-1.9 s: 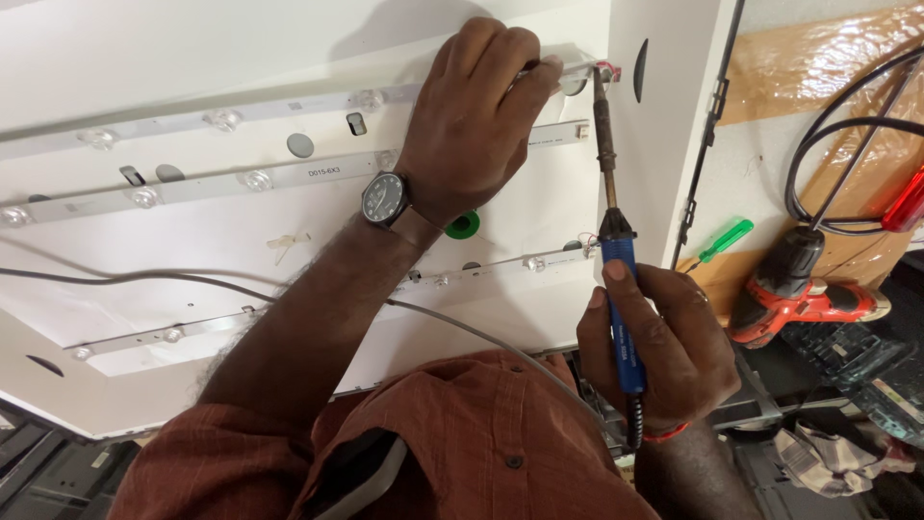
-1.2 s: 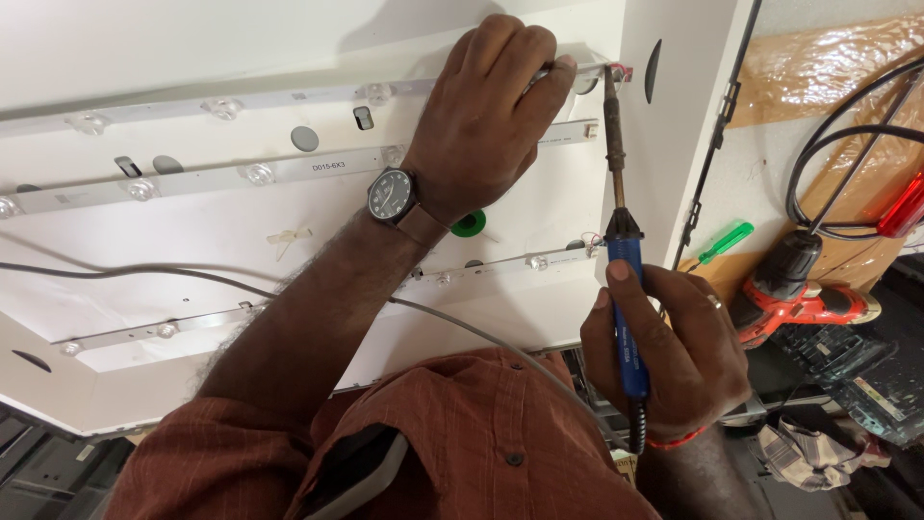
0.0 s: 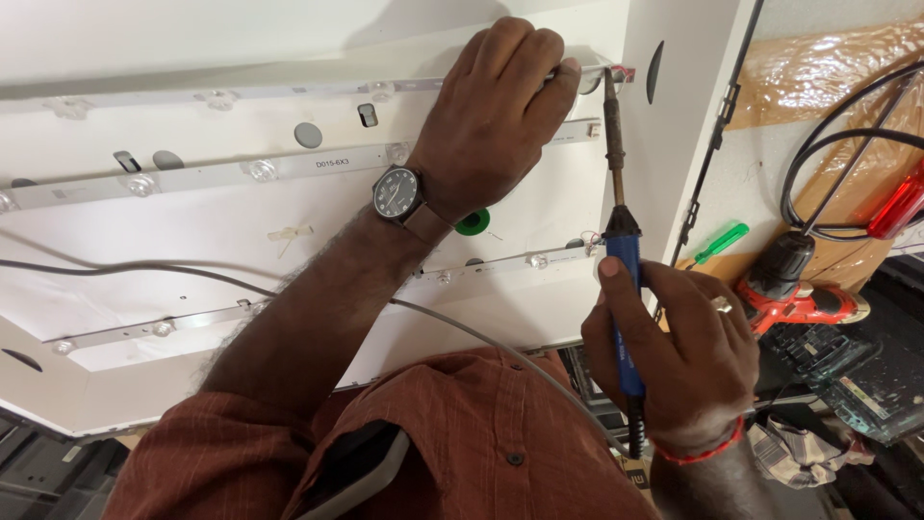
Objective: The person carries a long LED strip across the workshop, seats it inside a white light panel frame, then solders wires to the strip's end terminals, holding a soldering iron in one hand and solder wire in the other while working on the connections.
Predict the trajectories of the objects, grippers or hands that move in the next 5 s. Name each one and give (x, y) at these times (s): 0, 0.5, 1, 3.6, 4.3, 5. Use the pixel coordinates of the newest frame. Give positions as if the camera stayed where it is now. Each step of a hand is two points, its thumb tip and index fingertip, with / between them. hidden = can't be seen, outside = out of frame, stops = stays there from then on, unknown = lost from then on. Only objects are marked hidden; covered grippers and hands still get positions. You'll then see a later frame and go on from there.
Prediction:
blue soldering iron: (622, 225) (639, 220) (646, 220) (708, 324) (682, 306) (684, 298)
green solder wire spool: (472, 221) (472, 221) (472, 221) (472, 221) (472, 221) (502, 304)
long white LED strip: (293, 91) (286, 84) (273, 65) hidden hidden hidden
long white LED strip with end connector: (282, 169) (282, 169) (282, 169) (282, 169) (254, 164) (255, 162)
left hand: (557, 83)/(567, 73) (555, 81)/(554, 74) (550, 77)/(551, 73) (512, 122)/(504, 48) (471, 143)/(465, 112) (502, 317)/(511, 289)
right hand: (616, 291)/(604, 258) (645, 306)/(626, 263) (660, 305)/(636, 257) (676, 394)/(704, 370) (653, 384)/(676, 353) (580, 372)/(636, 360)

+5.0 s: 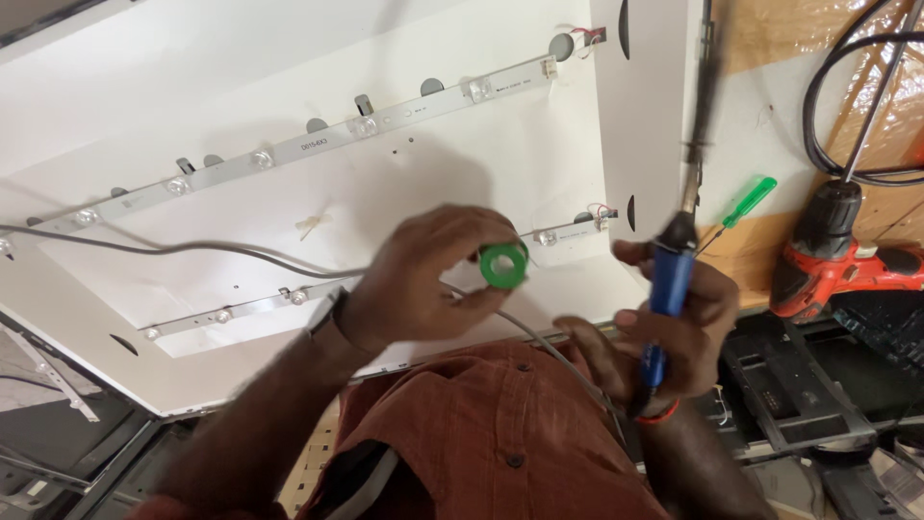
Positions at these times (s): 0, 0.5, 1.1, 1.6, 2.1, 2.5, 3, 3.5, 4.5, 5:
blue soldering iron: (679, 235) (650, 204) (678, 198) (619, 221) (622, 205) (622, 199) (611, 197) stops
green solder wire spool: (502, 264) (496, 260) (473, 146) (483, 130) (484, 128) (485, 126) (487, 125) (490, 123) stops
left hand: (507, 281)/(509, 249) (515, 282)/(534, 256) (511, 126)/(486, 129) (517, 110)/(500, 111) (519, 109)/(503, 110) (519, 107)/(504, 109) (520, 106)/(504, 107) (521, 107)/(510, 104) stops
right hand: (580, 322)/(637, 306) (573, 271)/(617, 285) (645, 292)/(658, 263) (637, 274)/(655, 245) (660, 256)/(657, 231) (659, 247)/(654, 227) (639, 248)/(647, 226) (640, 245)/(649, 225) (654, 247)/(652, 226) (640, 241)/(647, 224)

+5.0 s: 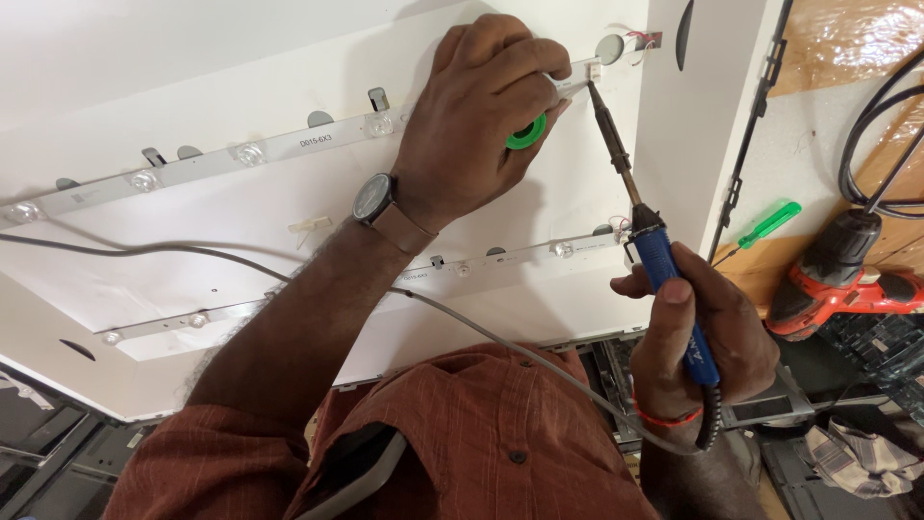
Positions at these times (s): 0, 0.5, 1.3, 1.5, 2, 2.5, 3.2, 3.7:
blue soldering iron: (645, 222) (685, 228) (729, 167) (748, 145) (776, 113) (798, 91) (812, 69) (834, 30)
green solder wire spool: (525, 131) (519, 127) (532, 102) (541, 107) (552, 93) (557, 93) (562, 92) (567, 82)
left hand: (556, 112)/(548, 107) (554, 112)/(539, 110) (554, 85)/(531, 87) (560, 91)/(539, 86) (557, 82)/(551, 75) (557, 82)/(557, 74) (559, 79)/(569, 67) (569, 74)/(571, 59)
right hand: (677, 280)/(678, 255) (725, 311)/(718, 273) (753, 236)/(794, 203) (781, 230)/(812, 201) (849, 172)/(857, 134) (874, 143)/(869, 114) (875, 120)/(868, 83) (870, 70)/(864, 35)

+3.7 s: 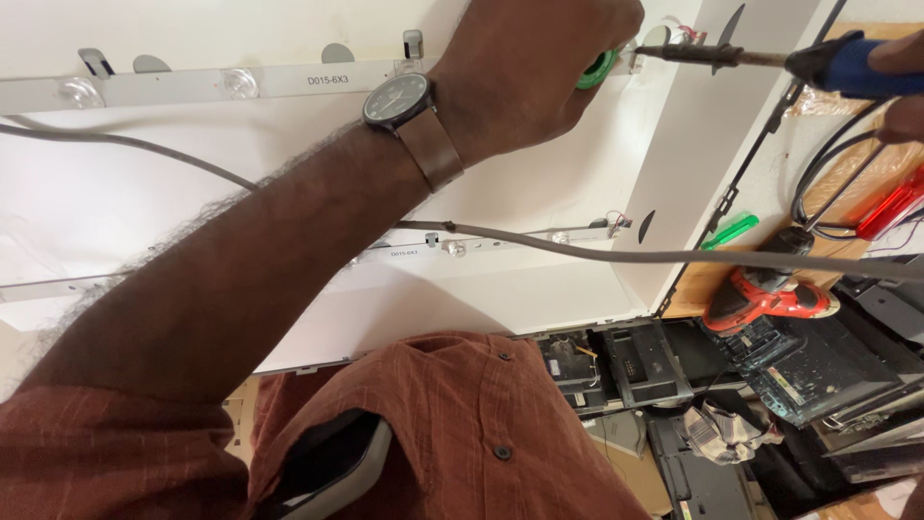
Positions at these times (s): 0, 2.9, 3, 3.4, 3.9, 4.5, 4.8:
blue soldering iron: (820, 65) (861, 78) (842, 121) (768, 283) (666, 292) (673, 297) (706, 299)
green solder wire spool: (595, 68) (598, 50) (594, 34) (491, 86) (490, 214) (496, 216) (527, 212)
left hand: (597, 60)/(605, 45) (617, 55)/(607, 38) (639, 49)/(612, 27) (555, 126)/(547, 86) (523, 228)/(534, 208) (520, 235)/(532, 209) (524, 216)/(566, 181)
right hand: (843, 106)/(842, 74) (845, 132)/(852, 109) unknown

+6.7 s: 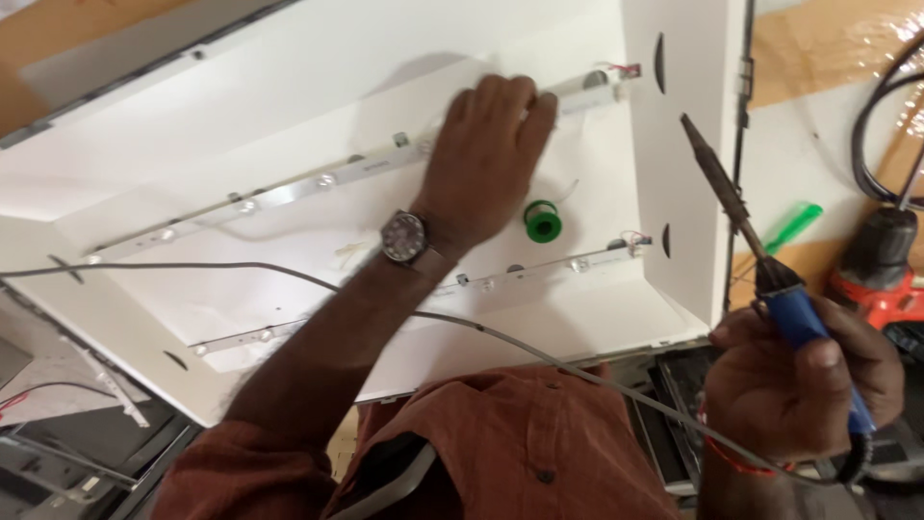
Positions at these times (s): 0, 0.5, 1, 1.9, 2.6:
blue soldering iron: (775, 277) (769, 282) (766, 283) (762, 283) (753, 283)
left hand: (540, 127)/(544, 101) (565, 98)/(563, 75) unknown
right hand: (827, 354)/(814, 326) (825, 355)/(806, 330) (819, 354)/(805, 324) (814, 353)/(802, 321) (803, 352)/(791, 326)

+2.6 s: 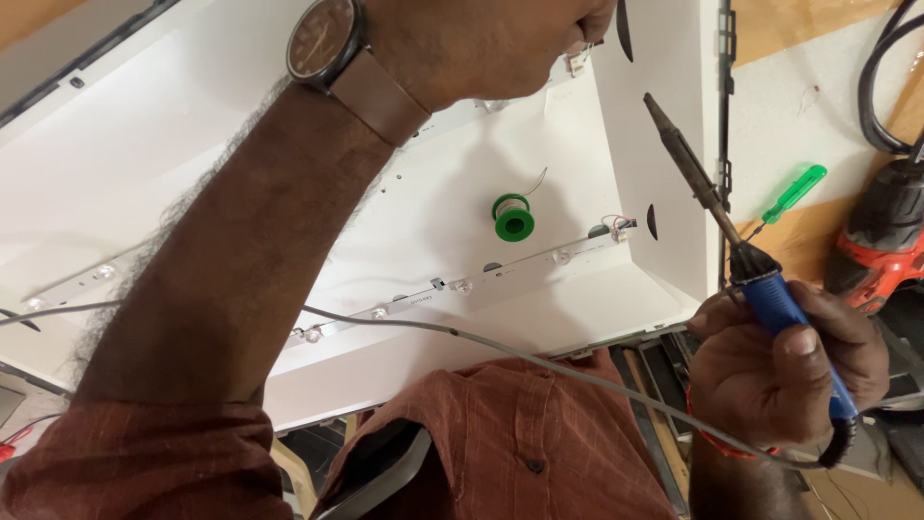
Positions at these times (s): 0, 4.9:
blue soldering iron: (751, 263) (589, 217)
right hand: (808, 338)/(795, 308) (589, 274)/(613, 245)

